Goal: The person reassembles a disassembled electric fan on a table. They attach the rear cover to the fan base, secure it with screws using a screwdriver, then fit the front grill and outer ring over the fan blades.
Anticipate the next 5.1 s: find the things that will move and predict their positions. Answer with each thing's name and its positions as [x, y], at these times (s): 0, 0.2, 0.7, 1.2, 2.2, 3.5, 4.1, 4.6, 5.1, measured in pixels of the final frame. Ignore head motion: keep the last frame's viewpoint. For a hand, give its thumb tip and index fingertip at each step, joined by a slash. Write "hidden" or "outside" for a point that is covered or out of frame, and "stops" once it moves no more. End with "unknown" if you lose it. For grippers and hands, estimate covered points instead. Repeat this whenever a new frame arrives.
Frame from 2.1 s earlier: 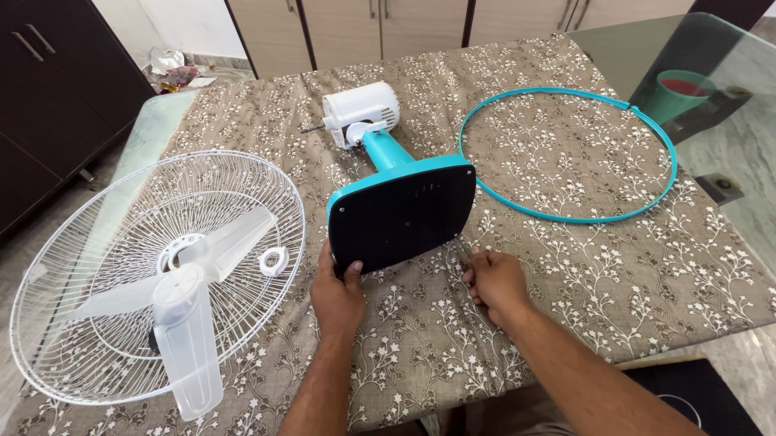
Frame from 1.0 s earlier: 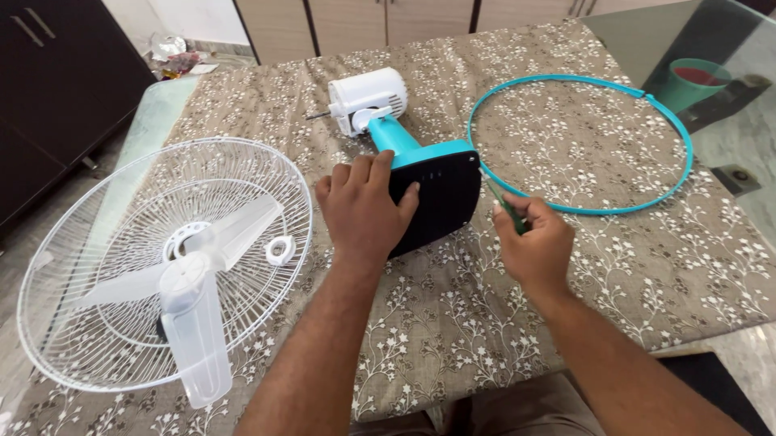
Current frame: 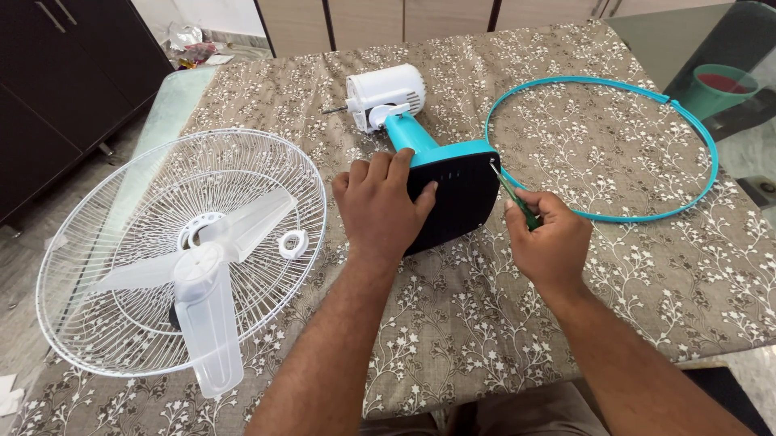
teal fan body with white motor: [415, 144] [415, 144] [416, 142] [415, 142] [415, 144] [414, 150] [414, 150] [420, 152] [427, 159]
green screwdriver: [517, 199] [517, 199] [515, 196] [512, 196] [505, 201] [433, 294] [325, 334] [312, 334] [312, 334]
left hand: [432, 187]/[405, 152] [431, 186]/[405, 152] [433, 185]/[407, 151] [432, 187]/[404, 152] [431, 188]/[403, 152] [423, 266]/[424, 259] [332, 339]/[310, 321] [393, 259]/[341, 227] [403, 235]/[374, 210]
right hand: [511, 202]/[518, 192] [511, 201]/[519, 192] [509, 201]/[514, 195] [506, 201]/[512, 200] [510, 182]/[502, 201] [432, 303]/[426, 278] [423, 264]/[432, 256] [498, 197]/[503, 181] [533, 176]/[498, 166]

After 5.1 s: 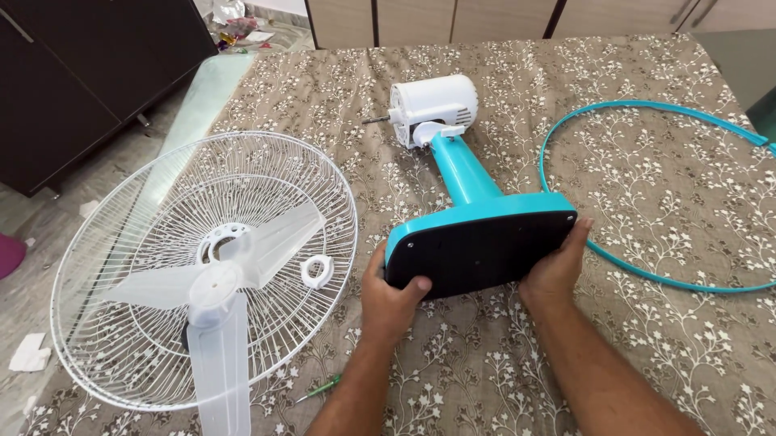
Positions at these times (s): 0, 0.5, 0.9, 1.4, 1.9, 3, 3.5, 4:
teal fan body with white motor: [470, 188] [477, 194] [501, 221] [544, 237] [558, 248] [566, 247] [580, 247] [600, 230]
left hand: [436, 276]/[405, 238] [441, 272]/[417, 264] [480, 320]/[449, 315] [576, 397]/[548, 350] [570, 414]/[560, 340] [366, 253]/[378, 240] [392, 225]/[383, 213] [408, 222]/[407, 205]
right hand: [591, 221]/[548, 202] [608, 220]/[557, 207] [655, 244]/[595, 228] [709, 253]/[660, 241] [748, 272]/[741, 246] [508, 228]/[494, 243] [573, 239]/[539, 225] [615, 225]/[576, 210]

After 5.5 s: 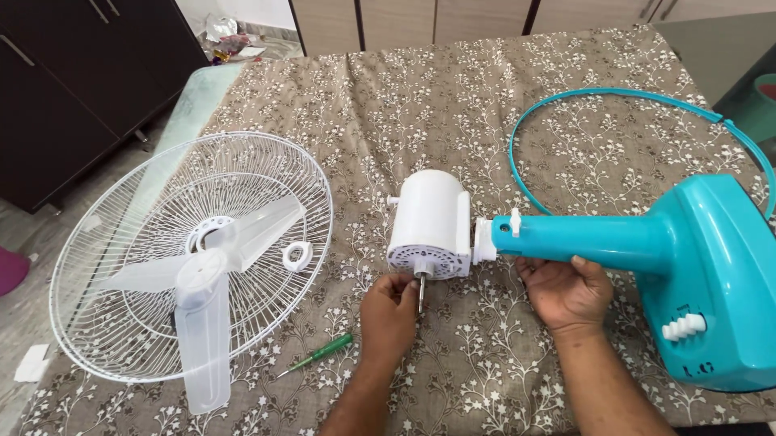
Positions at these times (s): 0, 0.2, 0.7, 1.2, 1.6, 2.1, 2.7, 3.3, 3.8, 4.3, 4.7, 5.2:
teal fan body with white motor: [600, 241] [601, 244] [609, 230] [547, 137] [533, 132] [539, 136] [532, 141] [536, 141] [527, 147] [528, 153] [531, 153] [535, 164]
teal plastic ring: [643, 174] [643, 174] [643, 174] [643, 174] [643, 174] [637, 192] [588, 259] [581, 274] [525, 292] [530, 331] [512, 337] [516, 336]
left hand: [414, 281]/[417, 285] [407, 277]/[429, 289] [426, 270]/[433, 297] [404, 214]/[416, 235] [407, 211]/[420, 233] [408, 214]/[423, 233] [450, 258]/[419, 253] [506, 365]/[507, 356] [440, 383]/[409, 366] [397, 325]/[400, 319] [366, 306]/[364, 293] [371, 337]/[360, 314]
right hand: [580, 259]/[566, 230] [582, 260]/[567, 235] [576, 231]/[582, 220] [518, 150]/[510, 160] [504, 172]/[515, 172] [522, 243]/[532, 234] [545, 257]/[560, 255] [615, 200]/[648, 194] [624, 165]/[664, 155] [627, 168]/[673, 157] [609, 227]/[646, 218] [614, 281]/[622, 271]

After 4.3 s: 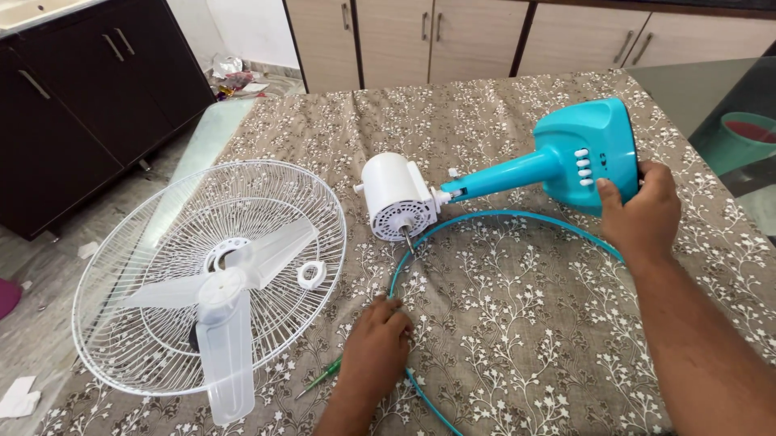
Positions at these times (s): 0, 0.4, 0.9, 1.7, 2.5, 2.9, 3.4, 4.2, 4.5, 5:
teal plastic ring: [527, 333] [512, 340] [516, 343] [543, 356] [451, 249] [450, 265] [408, 281] [454, 195] [446, 202] [446, 202]
translucent three-blade propeller: [222, 292] [222, 292] [222, 292] [222, 292] [222, 292] [222, 292] [229, 289] [223, 242] [322, 210] [501, 181]
left hand: [404, 331]/[406, 326] [374, 315]/[372, 302] [380, 343]/[369, 322] [382, 378]/[376, 359] [385, 361]/[338, 320] [359, 368]/[330, 337] [236, 394]/[263, 384] [266, 380]/[290, 377] [336, 350]/[361, 354] [491, 341]/[502, 340]
right hand: [602, 185]/[640, 174] [592, 239]/[624, 230] [602, 290]/[609, 281] [640, 301]/[638, 299] [552, 279]/[574, 272] [513, 296]/[554, 274] [529, 294]/[536, 276] [509, 271]/[544, 255] [518, 270]/[568, 249] [495, 308]/[482, 296]

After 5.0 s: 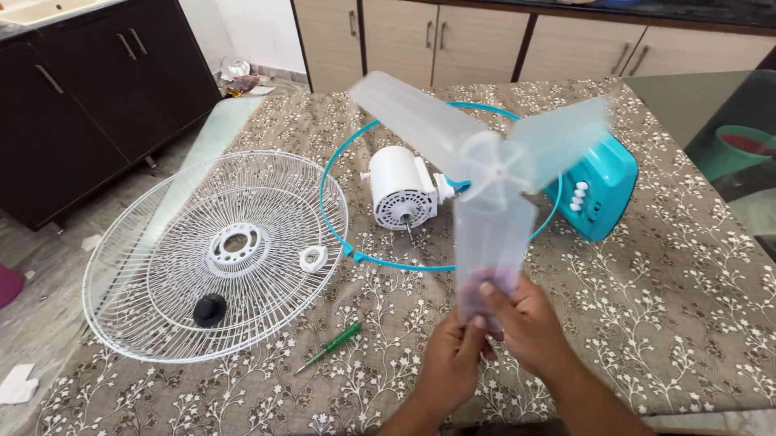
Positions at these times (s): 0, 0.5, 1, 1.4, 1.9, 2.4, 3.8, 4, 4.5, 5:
translucent three-blade propeller: [495, 170] [742, 255] [692, 265] [675, 228] [304, 226] [260, 248] [314, 149] [321, 168] [239, 252] [230, 257]
white wire grill with perforated hub: [230, 247] [230, 247] [230, 247] [230, 247] [230, 247] [234, 248] [53, 270] [34, 278] [153, 247] [200, 237]
white plastic lock nut: [313, 258] [313, 258] [313, 258] [313, 258] [313, 258] hidden [195, 248] [179, 240] [274, 245] [327, 256]
black blade cap: [210, 310] [210, 310] [210, 310] [210, 310] [210, 310] [210, 310] [166, 266] [151, 263] [241, 259] [278, 263]
left hand: [483, 319]/[494, 320] [389, 297]/[393, 295] [342, 305]/[346, 302] [304, 317]/[305, 313] [205, 349]/[159, 368] [185, 343]/[166, 357] [7, 430]/outside [2, 431]/outside [88, 396]/[70, 404] [126, 375]/[106, 378]
right hand: [488, 288]/[476, 278] [661, 277]/[684, 277] [627, 284]/[657, 278] [672, 243]/[673, 234] [401, 290]/[394, 276] [334, 279]/[328, 266] [369, 235]/[377, 215] [365, 238]/[373, 220] [326, 289]/[325, 245] [328, 272]/[325, 249]

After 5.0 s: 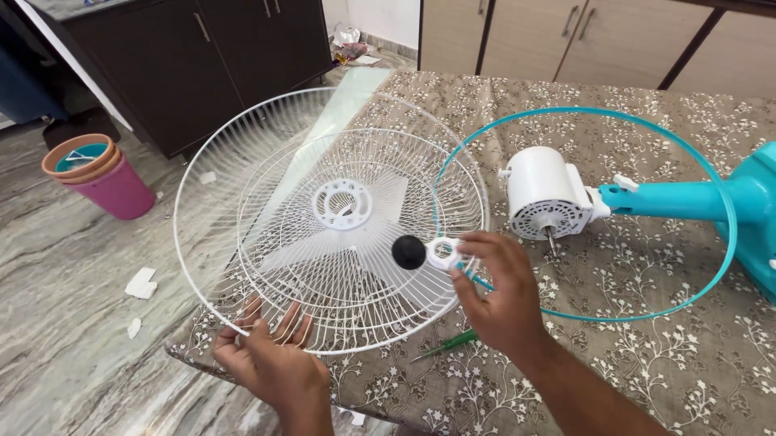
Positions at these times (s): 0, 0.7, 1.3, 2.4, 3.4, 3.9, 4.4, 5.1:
white wire grill with perforated hub: [339, 208] [398, 218] [396, 212] [433, 209] [402, 209] [570, 229] [580, 238] [549, 194]
white plastic lock nut: [444, 252] [479, 326] hidden [497, 305] [473, 293] [585, 346] [611, 361] [652, 366]
black blade cap: [409, 252] [468, 289] [471, 317] [505, 289] [474, 278] [614, 351] [637, 368] [662, 391]
left hand: [257, 324]/[239, 322] [293, 316]/[278, 310] [290, 312]/[276, 308] [315, 306]/[305, 300] [301, 312]/[290, 305] [423, 296]/[412, 285] [442, 297]/[433, 286] [440, 279]/[426, 269]
right hand: [457, 273]/[462, 249] [464, 311]/[467, 283] [468, 330]/[453, 307] [573, 266]/[619, 236] [645, 294]/[728, 299] [588, 372]/[593, 313] [624, 374]/[606, 346] [705, 330]/[664, 338]

